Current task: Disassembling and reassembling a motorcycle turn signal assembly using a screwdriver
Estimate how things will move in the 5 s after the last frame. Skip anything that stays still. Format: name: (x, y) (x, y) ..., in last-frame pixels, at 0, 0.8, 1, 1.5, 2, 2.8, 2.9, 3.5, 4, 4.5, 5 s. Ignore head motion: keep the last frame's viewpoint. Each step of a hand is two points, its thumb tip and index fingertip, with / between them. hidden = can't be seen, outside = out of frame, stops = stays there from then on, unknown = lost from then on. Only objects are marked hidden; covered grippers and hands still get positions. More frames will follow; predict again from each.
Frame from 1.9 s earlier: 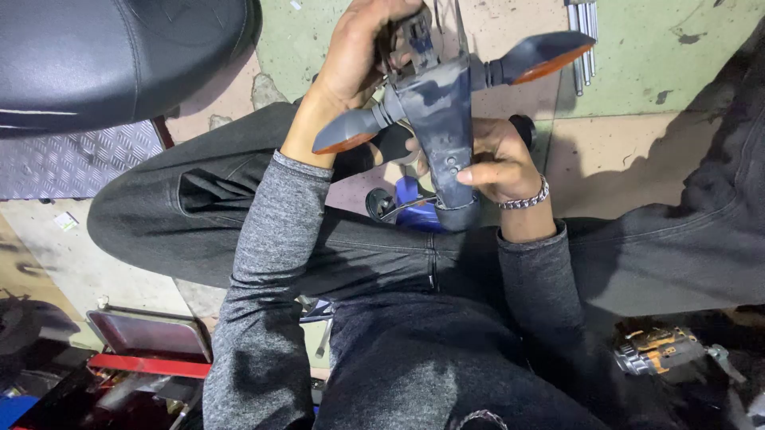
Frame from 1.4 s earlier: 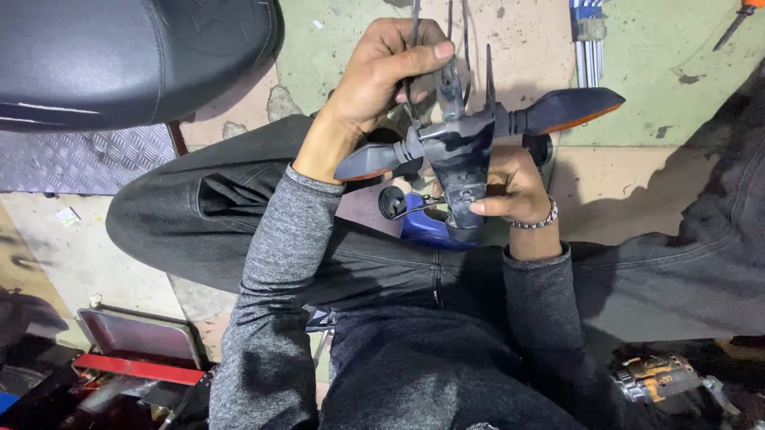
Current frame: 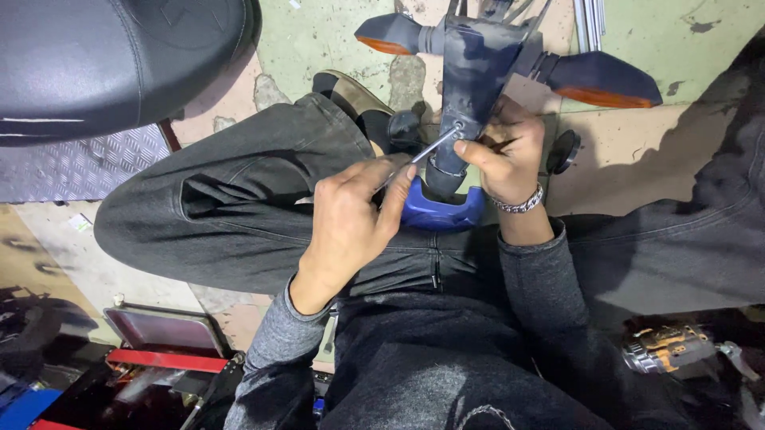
black turn signal assembly with amber lamps: (476, 78) (449, 83) (453, 78) (487, 62) (466, 73) (513, 56) (517, 59) (484, 141) (475, 130) (457, 146) (456, 150)
silver L-shaped hex key: (421, 156) (404, 146) (403, 154) (409, 141) (449, 146) (429, 160) (443, 202) (463, 254) hidden hidden hidden
left hand: (415, 173)/(410, 173) (378, 170)/(383, 156) (388, 184)/(402, 170) (421, 158)/(385, 121) (454, 190)/(466, 178) (450, 178)/(452, 170) (460, 215)/(463, 185) (495, 375)/(491, 373) (391, 64)/(381, 28) (423, 85)/(433, 83) (426, 86)/(435, 82)
right hand: (445, 146)/(463, 117) (434, 139)/(442, 123) (441, 138)/(446, 122) (462, 135)/(473, 96) (459, 150)/(455, 111) (472, 124)/(489, 93) (479, 132)/(486, 94) (473, 200)/(457, 130) (488, 169)/(485, 124) (483, 168)/(453, 141) (483, 178)/(466, 150)

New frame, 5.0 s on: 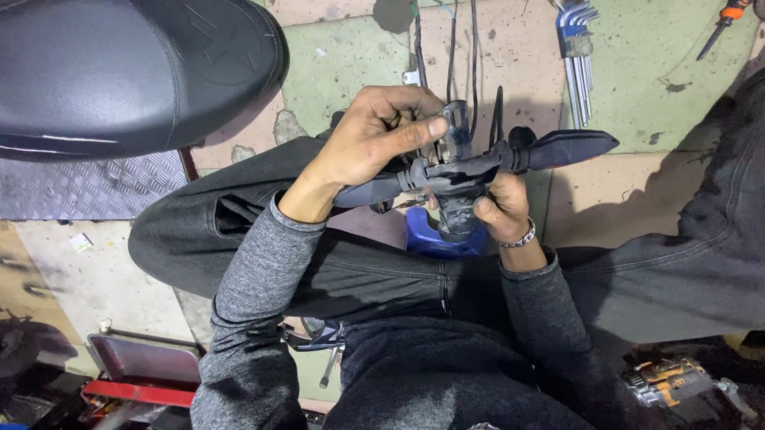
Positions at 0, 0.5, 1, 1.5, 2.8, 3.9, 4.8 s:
black turn signal assembly with amber lamps: (459, 183) (451, 190) (444, 192) (441, 191) (524, 175) (471, 181) (470, 187)
small black T-shaped metal bracket: (411, 78) (411, 78) (411, 78) (411, 78) (413, 108) (467, 147) (470, 151)
left hand: (438, 126)/(446, 123) (434, 118)/(456, 119) (431, 106)/(437, 129) (424, 103)/(426, 130) (419, 122)/(393, 101) (471, 135)/(468, 118) (472, 167)/(472, 138)
right hand: (480, 210)/(466, 184) (477, 208)/(462, 185) (464, 214)/(435, 187) (464, 208)/(437, 181) (545, 168)/(527, 180) (490, 183)/(493, 193) (487, 186)/(484, 182)

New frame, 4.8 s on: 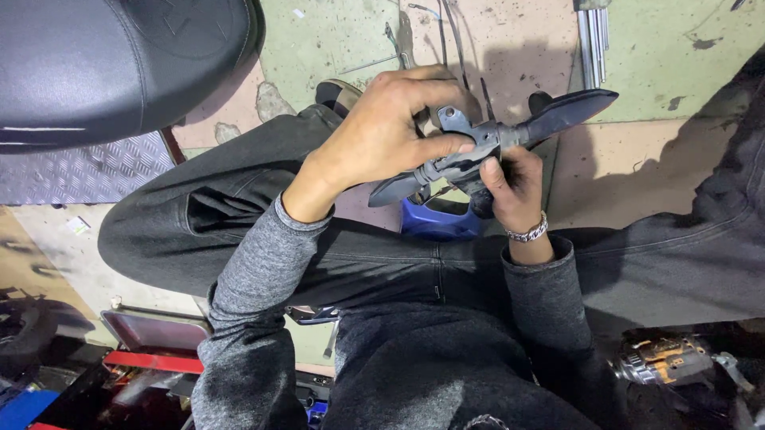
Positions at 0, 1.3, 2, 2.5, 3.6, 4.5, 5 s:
small black T-shaped metal bracket: (460, 134) (458, 151) (462, 155) (461, 156) (463, 148) (470, 134) (475, 107)
left hand: (463, 152)/(461, 119) (451, 158)/(460, 135) (450, 144)/(466, 131) (444, 145)/(450, 123) (452, 130)/(457, 111) (461, 114)/(460, 106) (468, 91)/(467, 87)
right hand: (484, 164)/(482, 158) (479, 170)/(476, 168) (475, 166)/(486, 180) (477, 167)/(485, 181) (477, 159)/(480, 172) (485, 146)/(490, 167) (496, 172)/(494, 158)

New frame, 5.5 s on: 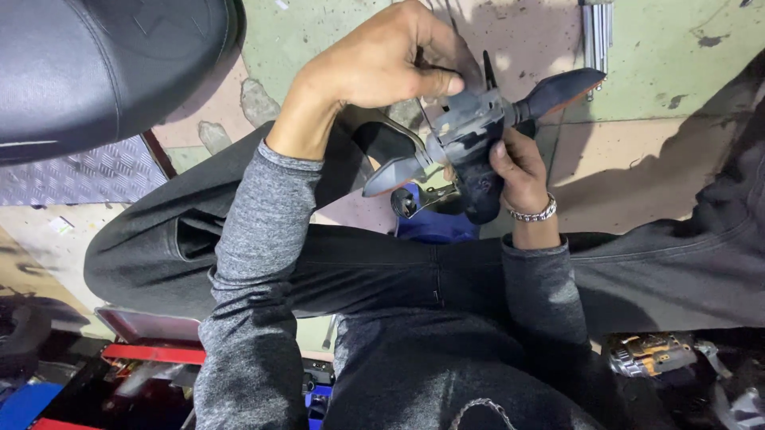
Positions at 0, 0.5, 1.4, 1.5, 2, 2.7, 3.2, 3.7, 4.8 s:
black turn signal assembly with amber lamps: (471, 146) (466, 149) (472, 161) (472, 162) (473, 165) (473, 166) (469, 160) (494, 133) (491, 125)
small black T-shaped metal bracket: (466, 107) (464, 121) (472, 131) (472, 132) (474, 135) (472, 137) (473, 128) hidden hidden
left hand: (452, 92)/(474, 76) (458, 112)/(470, 85) (456, 108)/(459, 101) (458, 113)/(471, 98) (465, 121)/(469, 101) (464, 125)/(474, 104) (459, 118)/(469, 93) unknown
right hand: (496, 146)/(481, 138) (486, 159)/(483, 155) (472, 153)/(476, 151) (472, 153)/(478, 142) (473, 156)/(477, 153) (474, 158)/(477, 152) (473, 149)/(476, 148) (510, 129)/(499, 126) (508, 134)/(482, 135)

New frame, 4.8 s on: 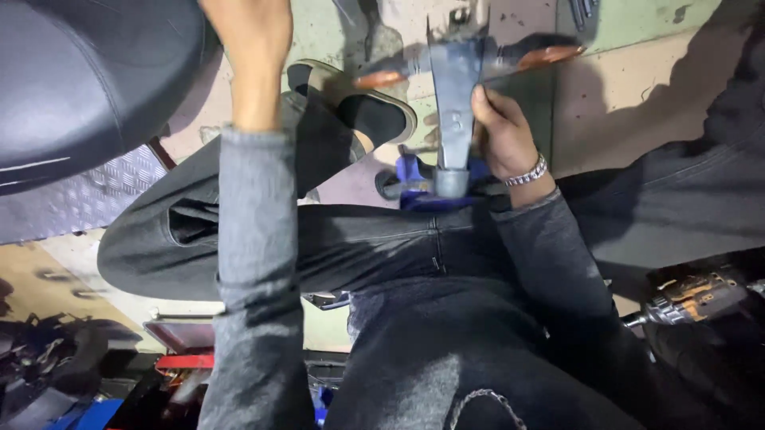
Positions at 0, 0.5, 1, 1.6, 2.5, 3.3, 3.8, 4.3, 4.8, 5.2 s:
black turn signal assembly with amber lamps: (457, 86) (473, 61) (486, 61) (473, 68) (477, 69) (481, 66) (502, 60) (509, 58) (507, 61) (522, 56)
silver L-shaped hex key: hidden (434, 124) (426, 115) (416, 103) (423, 107) hidden hidden hidden hidden hidden
left hand: (314, 0)/outside (384, 135)/(384, 133) (481, 169)/(477, 138) (432, 103)/(440, 91) (426, 146)/(441, 123) (468, 176)/(430, 141) (468, 148)/(435, 136) (472, 144)/(441, 139) (474, 148)/(443, 142) (483, 144)/(451, 132)
right hand: (474, 91)/(451, 99) (499, 79)/(466, 73) (505, 80)/(477, 78) (488, 77)/(471, 85) (496, 84)/(470, 80) (508, 74)/(459, 68) (515, 86)/(484, 72) (519, 84)/(491, 65) (520, 81)/(490, 64) (535, 77)/(510, 86)

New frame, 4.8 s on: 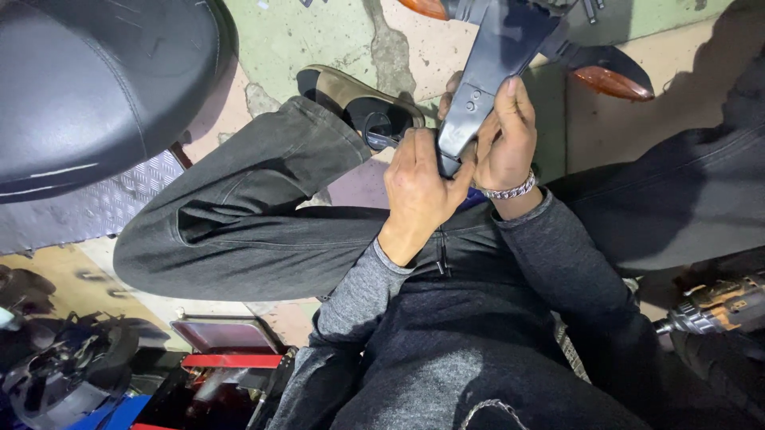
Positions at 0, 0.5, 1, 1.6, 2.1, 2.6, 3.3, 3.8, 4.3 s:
black turn signal assembly with amber lamps: (496, 62) (513, 57) (582, 82) (580, 58) (534, 53) (559, 77) (509, 90) (513, 68) (437, 114)
silver L-shaped hex key: hidden hidden hidden outside (456, 59) (494, 201) (468, 211) (441, 140) (416, 75)
left hand: (468, 149)/(437, 144) (479, 145)/(447, 134) outside outside (436, 140)/(418, 135) (503, 141)/(495, 173) (472, 134)/(458, 162) (466, 159)/(475, 134) (432, 165)/(434, 163)
right hand: (511, 81)/(481, 67) (528, 76)/(504, 87) (596, 111)/(562, 80) (589, 86)/(555, 52) (538, 105)/(536, 93) (529, 122)/(541, 70) (493, 114)/(487, 100) (515, 110)/(499, 88) (449, 126)/(447, 144)

